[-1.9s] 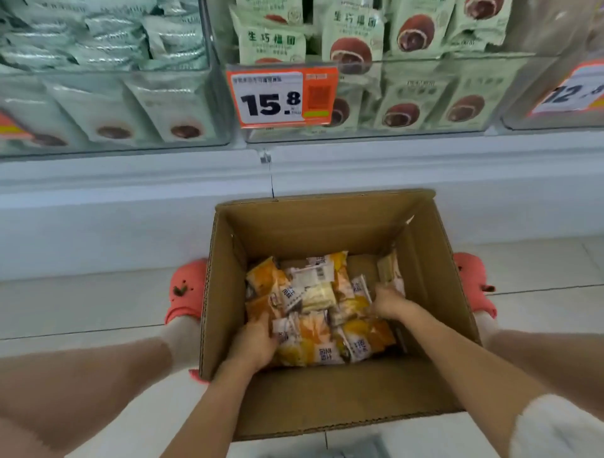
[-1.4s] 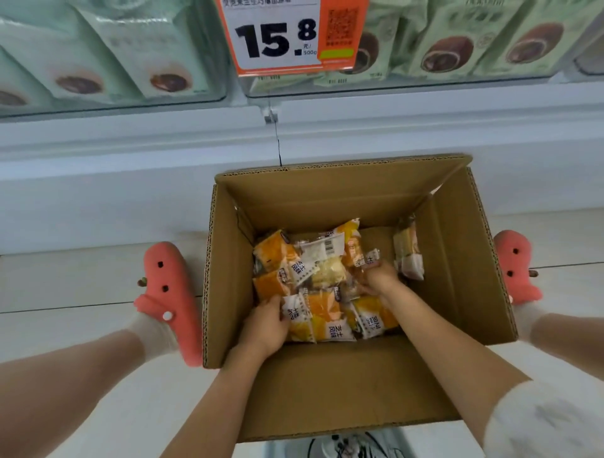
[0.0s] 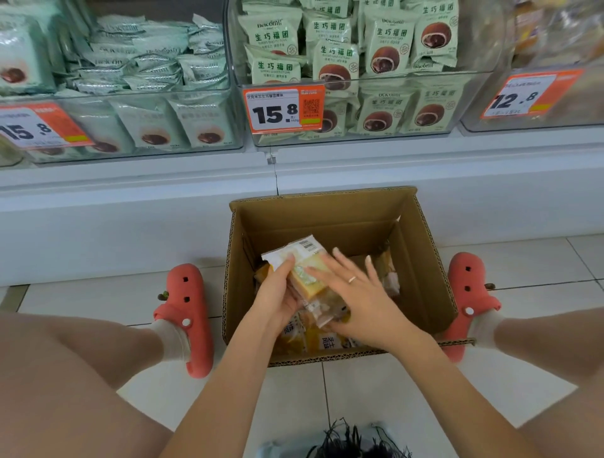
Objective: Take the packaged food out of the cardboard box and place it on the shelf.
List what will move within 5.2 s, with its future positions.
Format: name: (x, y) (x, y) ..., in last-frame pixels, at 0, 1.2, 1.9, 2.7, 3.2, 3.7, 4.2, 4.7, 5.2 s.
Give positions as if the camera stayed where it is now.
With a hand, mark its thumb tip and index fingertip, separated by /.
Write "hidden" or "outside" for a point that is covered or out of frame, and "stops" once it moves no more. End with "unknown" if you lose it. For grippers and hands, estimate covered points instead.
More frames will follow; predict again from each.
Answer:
orange cheese toast packet: (304, 274) (336, 244) (342, 158) outside outside hidden hidden hidden hidden
orange cheese toast packet: (327, 340) (327, 340) (327, 340) (327, 340) (327, 340) (327, 340) (327, 340) (316, 327) (331, 305)
left hand: (295, 258)/(303, 256) (295, 251)/(308, 243) (286, 159)/(290, 158) outside outside outside (302, 289)/(298, 277) (283, 321)/(276, 320) (297, 294)/(293, 304)
right hand: (323, 319)/(305, 265) (333, 260)/(325, 254) (383, 156)/(376, 151) outside outside unknown

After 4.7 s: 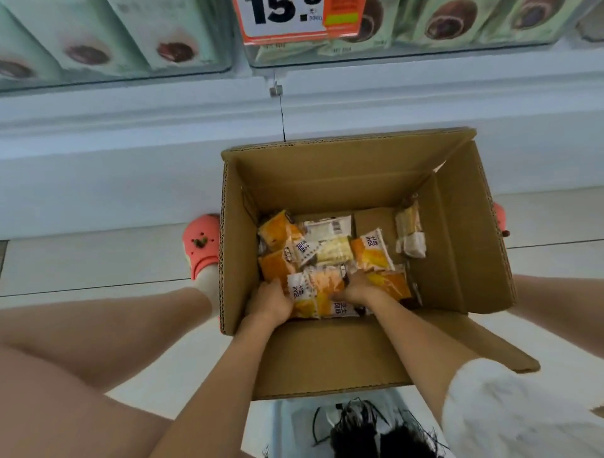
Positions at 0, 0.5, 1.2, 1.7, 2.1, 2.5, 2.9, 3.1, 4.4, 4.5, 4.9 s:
orange cheese toast packet: (327, 289) (347, 272) (351, 243) (346, 187) hidden hidden hidden hidden hidden hidden hidden
left hand: (292, 289)/(284, 285) (309, 263)/(304, 271) (308, 223)/(319, 223) (273, 169)/(295, 157) unknown
right hand: (330, 296)/(341, 271) (353, 267)/(353, 254) (408, 227)/(384, 233) (404, 207)/(390, 194) unknown

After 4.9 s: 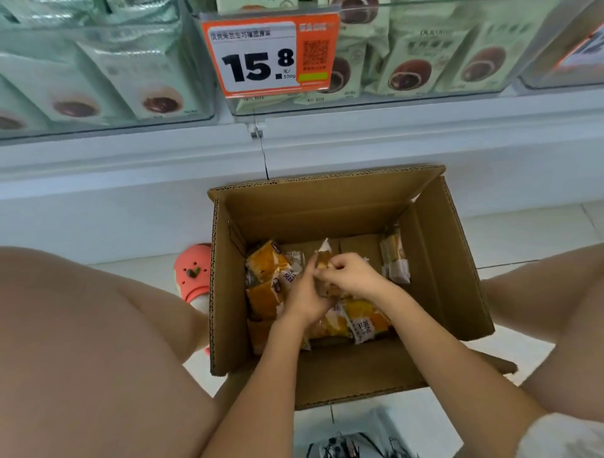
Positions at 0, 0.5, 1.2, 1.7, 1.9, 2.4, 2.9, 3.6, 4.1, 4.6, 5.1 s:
orange cheese toast packet: (327, 269) (363, 255) hidden hidden hidden hidden hidden hidden hidden hidden hidden
orange cheese toast packet: (350, 278) (350, 278) (350, 278) (350, 278) (350, 278) (350, 278) (350, 278) (350, 278) (350, 278) (370, 267) (372, 263)
left hand: (336, 293)/(319, 252) (358, 254)/(355, 248) unknown
right hand: (313, 268)/(328, 280) (400, 228)/(384, 233) unknown

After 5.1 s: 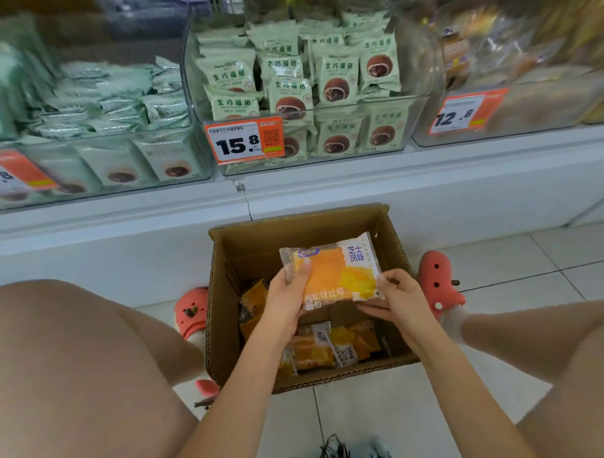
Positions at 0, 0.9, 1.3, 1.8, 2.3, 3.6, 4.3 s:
orange cheese toast packet: (332, 274) outside outside outside outside hidden hidden
orange cheese toast packet: (355, 343) hidden hidden hidden hidden (308, 307) (320, 284)
left hand: (310, 259)/(313, 260) outside outside outside (347, 135)/(354, 97) (303, 346)/(285, 316) (274, 261)/(299, 280)
right hand: (376, 275)/(371, 279) outside outside outside outside (304, 297)/(317, 278) (363, 249)/(342, 260)

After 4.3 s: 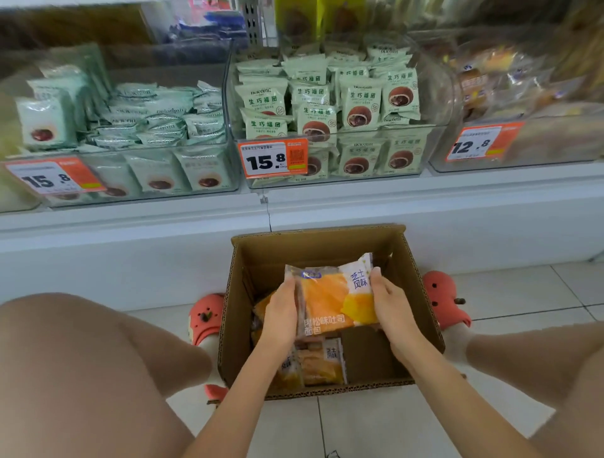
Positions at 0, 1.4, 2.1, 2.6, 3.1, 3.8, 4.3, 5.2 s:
orange cheese toast packet: (332, 297) outside outside outside outside stops
orange cheese toast packet: (288, 372) (288, 372) (288, 372) (288, 372) (288, 372) (288, 372) (282, 368) (330, 293)
left hand: (290, 271)/(312, 292) outside outside outside outside (282, 358)/(283, 349) (267, 364)/(267, 350) (257, 266)/(274, 282)
right hand: (376, 266)/(355, 275) outside outside outside outside (339, 344)/(342, 330) (289, 356)/(291, 349) (364, 280)/(353, 282)

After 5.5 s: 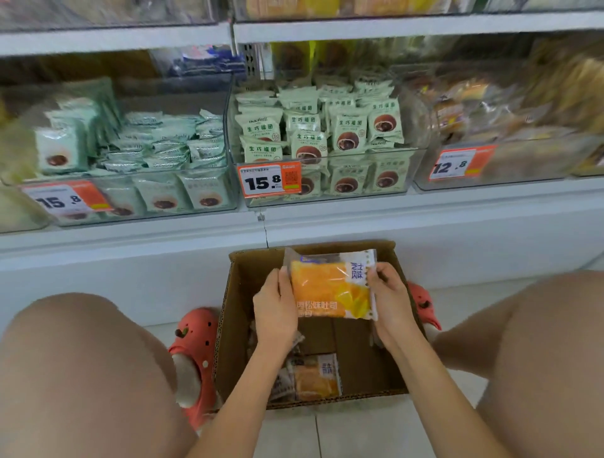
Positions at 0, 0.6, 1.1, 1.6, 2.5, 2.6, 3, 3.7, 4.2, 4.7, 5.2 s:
orange cheese toast packet: (331, 284) (350, 186) outside outside outside outside hidden hidden hidden hidden hidden
orange cheese toast packet: (314, 377) (314, 377) (314, 377) (314, 377) (314, 377) (314, 377) (314, 377) (308, 378) (307, 383) (306, 366) (312, 318)
left hand: (284, 266)/(296, 282) (282, 151)/(282, 180) outside outside (320, 17)/outside (328, 133)/(330, 107) (277, 378)/(277, 364) (263, 394)/(261, 381) (263, 394)/(261, 380) (290, 341)/(294, 361) (268, 291)/(285, 313)
right hand: (368, 269)/(359, 274) (369, 178)/(364, 169) outside outside outside (367, 89)/(367, 66) (351, 340)/(349, 330) (309, 395)/(338, 375) (322, 399)/(311, 363) (313, 385)/(311, 338) (352, 301)/(345, 315)

